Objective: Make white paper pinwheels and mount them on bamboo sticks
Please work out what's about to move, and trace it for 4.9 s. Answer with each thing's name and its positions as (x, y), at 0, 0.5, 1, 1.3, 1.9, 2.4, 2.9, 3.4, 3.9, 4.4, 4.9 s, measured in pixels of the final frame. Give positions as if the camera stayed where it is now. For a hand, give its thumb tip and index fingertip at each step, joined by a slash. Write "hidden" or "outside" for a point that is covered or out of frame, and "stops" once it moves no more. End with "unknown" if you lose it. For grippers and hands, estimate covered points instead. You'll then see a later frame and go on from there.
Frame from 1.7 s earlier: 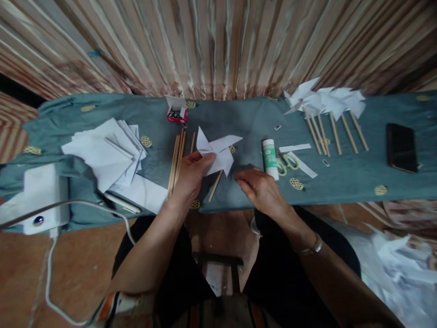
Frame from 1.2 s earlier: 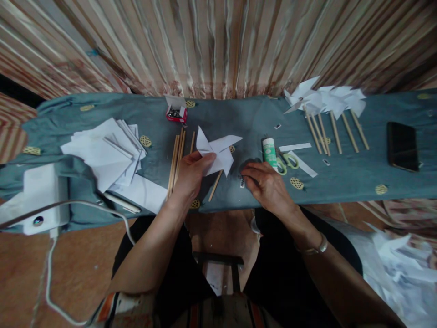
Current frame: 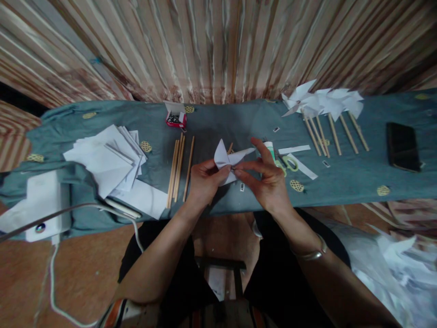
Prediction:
white paper pinwheel: (229, 164) (230, 165) (229, 165) (229, 165) (228, 165) (228, 166) (229, 166) (229, 166) (227, 166) (232, 171) (233, 173)
left hand: (231, 167)/(231, 163) (233, 168)/(232, 162) (232, 169)/(232, 163) (232, 169)/(232, 164) (231, 168)/(230, 162) (231, 168)/(231, 163) (232, 170)/(232, 165) (236, 171)/(231, 167) (234, 167)/(229, 164) (237, 171)/(231, 171) (240, 173)/(233, 171)

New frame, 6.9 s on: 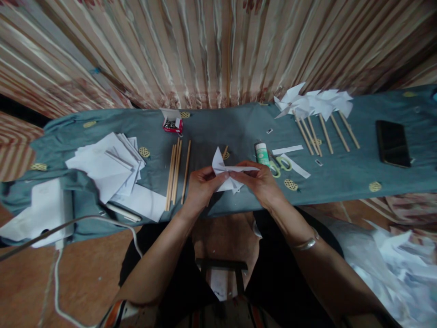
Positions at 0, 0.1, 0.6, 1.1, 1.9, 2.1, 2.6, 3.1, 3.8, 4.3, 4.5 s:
white paper pinwheel: (227, 174) (227, 174) (227, 174) (227, 175) (236, 167) (230, 177) (241, 181) (249, 178) stops
bamboo stick: (225, 153) (225, 153) (225, 153) (225, 153) (225, 153) (217, 177) (239, 167) (238, 182) (238, 181) (232, 191) (230, 194)
left hand: (233, 174)/(227, 172) (233, 174)/(228, 172) (232, 175)/(228, 173) (232, 177)/(228, 173) (219, 155)/(221, 158) (226, 164)/(226, 157) (242, 170)/(241, 168) (241, 181)/(238, 181) (242, 182)/(236, 181) stops
right hand: (227, 174)/(231, 173) (227, 174)/(232, 173) (228, 175)/(229, 171) (227, 175)/(227, 173) (236, 171)/(237, 168) (234, 179)/(235, 178) (249, 185)/(245, 184) (262, 182)/(255, 176) (263, 183)/(257, 175) (259, 185)/(256, 177) (257, 182)/(255, 177)

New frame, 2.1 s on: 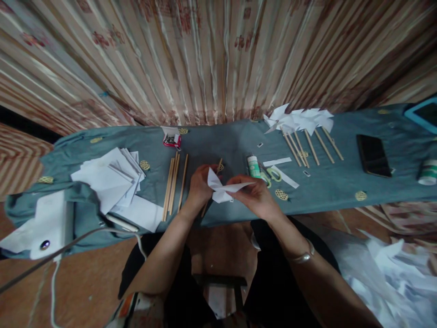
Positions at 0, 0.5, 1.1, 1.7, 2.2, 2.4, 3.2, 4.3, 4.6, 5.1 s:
white paper pinwheel: (223, 189) (232, 192) (238, 190) (238, 189) (237, 190) (237, 189) (233, 189) (218, 218) stops
bamboo stick: (212, 189) (231, 178) (230, 191) (230, 189) (225, 199) (222, 203) (215, 218) (215, 267) (215, 264) (216, 262)
left hand: (221, 176)/(221, 170) (234, 182)/(233, 180) (232, 192)/(230, 192) (232, 193)/(228, 192) (233, 194)/(228, 192) (232, 195)/(228, 194) (227, 209)/(226, 200) (223, 234)/(219, 230) stops
right hand: (226, 190)/(227, 189) (240, 195)/(235, 195) (250, 193)/(242, 188) (251, 193)/(244, 186) (248, 195)/(244, 188) (246, 193)/(243, 188) (234, 189)/(231, 186) (221, 218)/(224, 217) (221, 216)/(221, 212) (221, 215)/(222, 212)

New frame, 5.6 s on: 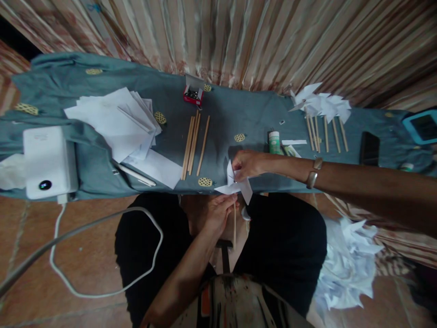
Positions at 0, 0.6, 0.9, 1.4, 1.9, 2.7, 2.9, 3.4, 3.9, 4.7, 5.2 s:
white paper pinwheel: (235, 182) (235, 181) (242, 164) (257, 107) (260, 106) (263, 114) (262, 112) (262, 110) (262, 112) (265, 117) (263, 115)
bamboo stick: (235, 217) (233, 220) (238, 208) (251, 154) (252, 148) (251, 151) (250, 150) (251, 148) (251, 149) stops
silver thumbtack: hidden (235, 181) (242, 164) (257, 107) (260, 106) (263, 114) (261, 112) (260, 111) (259, 113) (264, 118) (261, 115)
left hand: (241, 197)/(237, 196) (241, 196)/(235, 195) (247, 185)/(240, 181) (261, 129)/(250, 131) (259, 140)/(252, 141) (260, 145)/(250, 145) (259, 144)/(249, 144) (260, 144)/(249, 143) (259, 144)/(250, 144) (260, 148)/(251, 147) (257, 145)/(249, 145)
right hand: (238, 180)/(237, 181) (237, 183)/(239, 180) (254, 143)/(251, 153) (250, 153)/(238, 160) (247, 151)/(242, 158) (282, 124)/(274, 127) (280, 126)/(272, 131) (271, 130)/(263, 137) (265, 133)/(261, 140) (286, 127)/(286, 129) (278, 131)/(277, 136)

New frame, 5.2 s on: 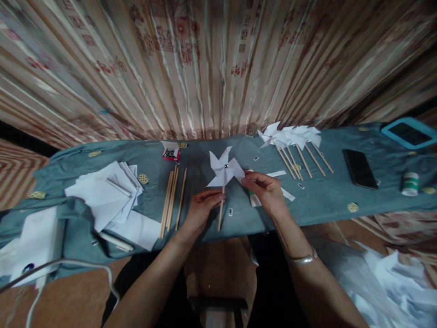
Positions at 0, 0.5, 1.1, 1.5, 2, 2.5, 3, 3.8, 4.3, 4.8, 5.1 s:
white paper pinwheel: (226, 167) (239, 177) (244, 180) (242, 178) (241, 177) (239, 175) (238, 173) (236, 173) stops
bamboo stick: (222, 200) (227, 209) (227, 212) (227, 209) (226, 208) (226, 207) (225, 205) stops
silver thumbtack: (226, 166) (240, 177) (244, 180) (242, 178) (241, 177) (239, 175) (237, 173) (236, 173) stops
left hand: (227, 195)/(223, 192) (234, 204)/(231, 201) (235, 206)/(232, 204) (234, 205)/(231, 203) (233, 204)/(230, 202) (232, 203)/(229, 200) (231, 202)/(228, 199) (231, 201)/(225, 198) stops
right hand: (240, 181)/(244, 182) (268, 160)/(241, 179) (253, 172)/(252, 176) (252, 171)/(255, 178) (251, 172)/(253, 177) (248, 173)/(251, 176) (247, 176)/(248, 179) (250, 174)/(252, 176) (244, 179)/(246, 186) (233, 186)/(238, 194) (230, 188)/(235, 199)

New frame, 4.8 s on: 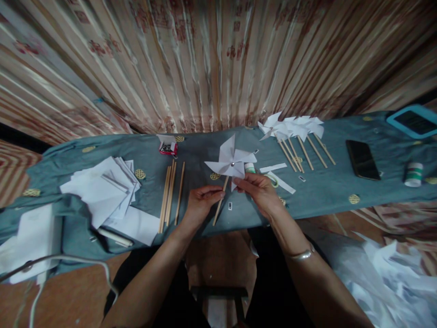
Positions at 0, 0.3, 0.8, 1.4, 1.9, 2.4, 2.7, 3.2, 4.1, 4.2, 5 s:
white paper pinwheel: (232, 164) (233, 164) (237, 169) (233, 165) (230, 164) (245, 176) stops
bamboo stick: (223, 195) (222, 196) (222, 199) (222, 196) (219, 196) (224, 206) stops
silver thumbtack: (232, 164) (233, 164) (237, 169) (233, 165) (230, 164) (244, 176) stops
left hand: (227, 194)/(223, 190) (227, 193)/(224, 190) (228, 196)/(224, 193) (227, 194)/(223, 191) (225, 193)/(221, 189) (232, 203)/(228, 200) stops
right hand: (231, 180)/(237, 187) (229, 182)/(234, 193) (262, 163)/(262, 161) (247, 173)/(247, 179) (263, 178)/(257, 189) (258, 170)/(255, 170) (255, 173)/(255, 171) (256, 173)/(254, 170) (251, 177)/(257, 171) (251, 177)/(256, 170) (247, 178)/(251, 174)

